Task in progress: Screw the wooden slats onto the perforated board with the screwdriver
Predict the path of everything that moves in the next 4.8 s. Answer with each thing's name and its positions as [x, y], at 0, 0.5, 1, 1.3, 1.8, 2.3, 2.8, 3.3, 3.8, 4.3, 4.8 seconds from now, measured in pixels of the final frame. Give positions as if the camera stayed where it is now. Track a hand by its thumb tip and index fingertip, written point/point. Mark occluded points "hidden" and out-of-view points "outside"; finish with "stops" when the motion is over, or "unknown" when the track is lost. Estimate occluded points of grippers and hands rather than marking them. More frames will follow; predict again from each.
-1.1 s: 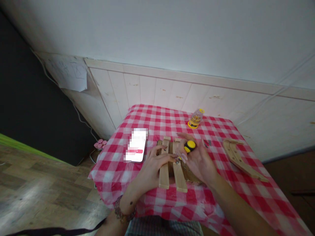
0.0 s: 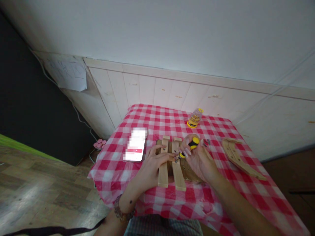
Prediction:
yellow and black screwdriver: [190, 147] [187, 147] [185, 150] [184, 145] [184, 151] [187, 149] [190, 148] [185, 150] [188, 151] stops
left hand: [176, 181]/[177, 162] [176, 181]/[176, 162] [176, 181]/[176, 162] [176, 180]/[176, 162] [176, 180]/[176, 162] [175, 180]/[176, 162] [176, 180]/[176, 162] [175, 180]/[176, 162] [175, 180]/[176, 162] [176, 180]/[176, 161] [176, 180]/[176, 155]
right hand: [199, 137]/[188, 144] [196, 140]/[184, 146] [191, 144]/[185, 142] [188, 140]/[181, 137] [188, 147]/[182, 144] [197, 144]/[186, 145] [202, 139]/[186, 138] [189, 146]/[185, 143] [197, 146]/[185, 150] [195, 143]/[188, 144] [196, 142]/[187, 146]

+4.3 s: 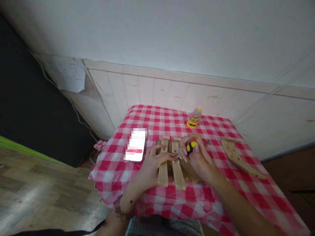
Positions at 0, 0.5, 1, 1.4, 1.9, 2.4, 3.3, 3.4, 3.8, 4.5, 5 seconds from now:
yellow and black screwdriver: [188, 149] [188, 149] [189, 148] [186, 148] [185, 154] [182, 151] [188, 150] [188, 149] [186, 152] [187, 147] [187, 148]
left hand: [176, 180]/[176, 161] [176, 180]/[176, 155] [175, 180]/[175, 155] [174, 179]/[174, 155] [175, 179]/[174, 155] [176, 180]/[176, 157] [178, 181]/[179, 160] stops
right hand: [194, 142]/[188, 143] [195, 142]/[186, 146] [196, 140]/[187, 145] [194, 139]/[185, 145] [190, 153]/[180, 150] [174, 140]/[177, 146] [189, 141]/[184, 146] [193, 141]/[186, 146] [192, 148]/[179, 144] [195, 142]/[180, 139] [189, 144]/[184, 144]

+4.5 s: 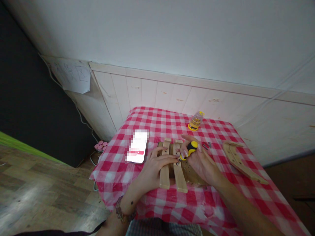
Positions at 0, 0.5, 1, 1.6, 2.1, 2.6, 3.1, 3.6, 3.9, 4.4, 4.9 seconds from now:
yellow and black screwdriver: [189, 149] [189, 151] [188, 151] [187, 153] [187, 153] [185, 154] [189, 152] [188, 152] [189, 152] [185, 150] [186, 155]
right hand: [197, 145]/[182, 142] [191, 147]/[186, 147] [195, 148]/[182, 143] [196, 145]/[179, 148] [192, 147]/[185, 146] [190, 151]/[176, 147] [193, 151]/[188, 146] [188, 147]/[183, 147] [197, 146]/[184, 150] [189, 147]/[178, 147] [189, 152]/[184, 148]

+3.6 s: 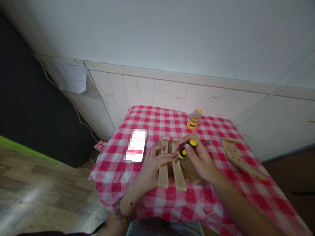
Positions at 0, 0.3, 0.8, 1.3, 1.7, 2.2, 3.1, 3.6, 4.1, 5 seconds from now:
right hand: [186, 145]/[181, 146] [195, 144]/[182, 149] [187, 145]/[176, 145] [187, 151]/[182, 146] [193, 143]/[177, 134] [184, 151]/[186, 149] unknown

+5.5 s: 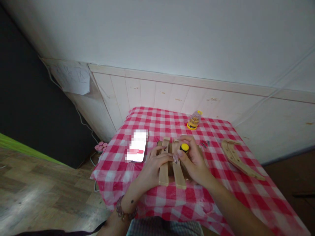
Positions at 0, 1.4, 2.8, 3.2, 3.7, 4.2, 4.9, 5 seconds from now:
left hand: [176, 179]/[178, 161] [174, 179]/[174, 154] [175, 179]/[175, 156] [174, 179]/[174, 156] [175, 179]/[174, 156] [177, 181]/[178, 160] stops
right hand: [178, 149]/[176, 141] [189, 146]/[179, 149] [181, 142]/[183, 146] [195, 140]/[181, 147] [183, 144]/[179, 144] [176, 141]/[175, 146] [192, 149]/[180, 151] [186, 147]/[181, 149]

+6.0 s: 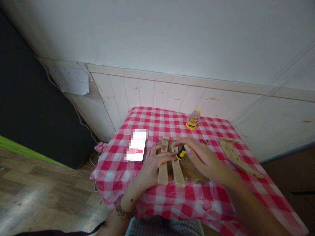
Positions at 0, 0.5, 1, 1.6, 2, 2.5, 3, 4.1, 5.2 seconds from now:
left hand: [176, 179]/[177, 160] [177, 179]/[177, 160] [176, 178]/[177, 160] [176, 178]/[177, 160] [176, 179]/[177, 159] [175, 178]/[176, 160] [176, 178]/[178, 159] [174, 178]/[174, 151] [176, 175]/[177, 160]
right hand: [184, 147]/[173, 147] [176, 136]/[187, 144] [176, 148]/[169, 144] [186, 152]/[179, 155] [178, 148]/[189, 147] [181, 147]/[172, 143] [179, 152]/[177, 150] [182, 151]/[172, 152] [190, 154]/[177, 149]

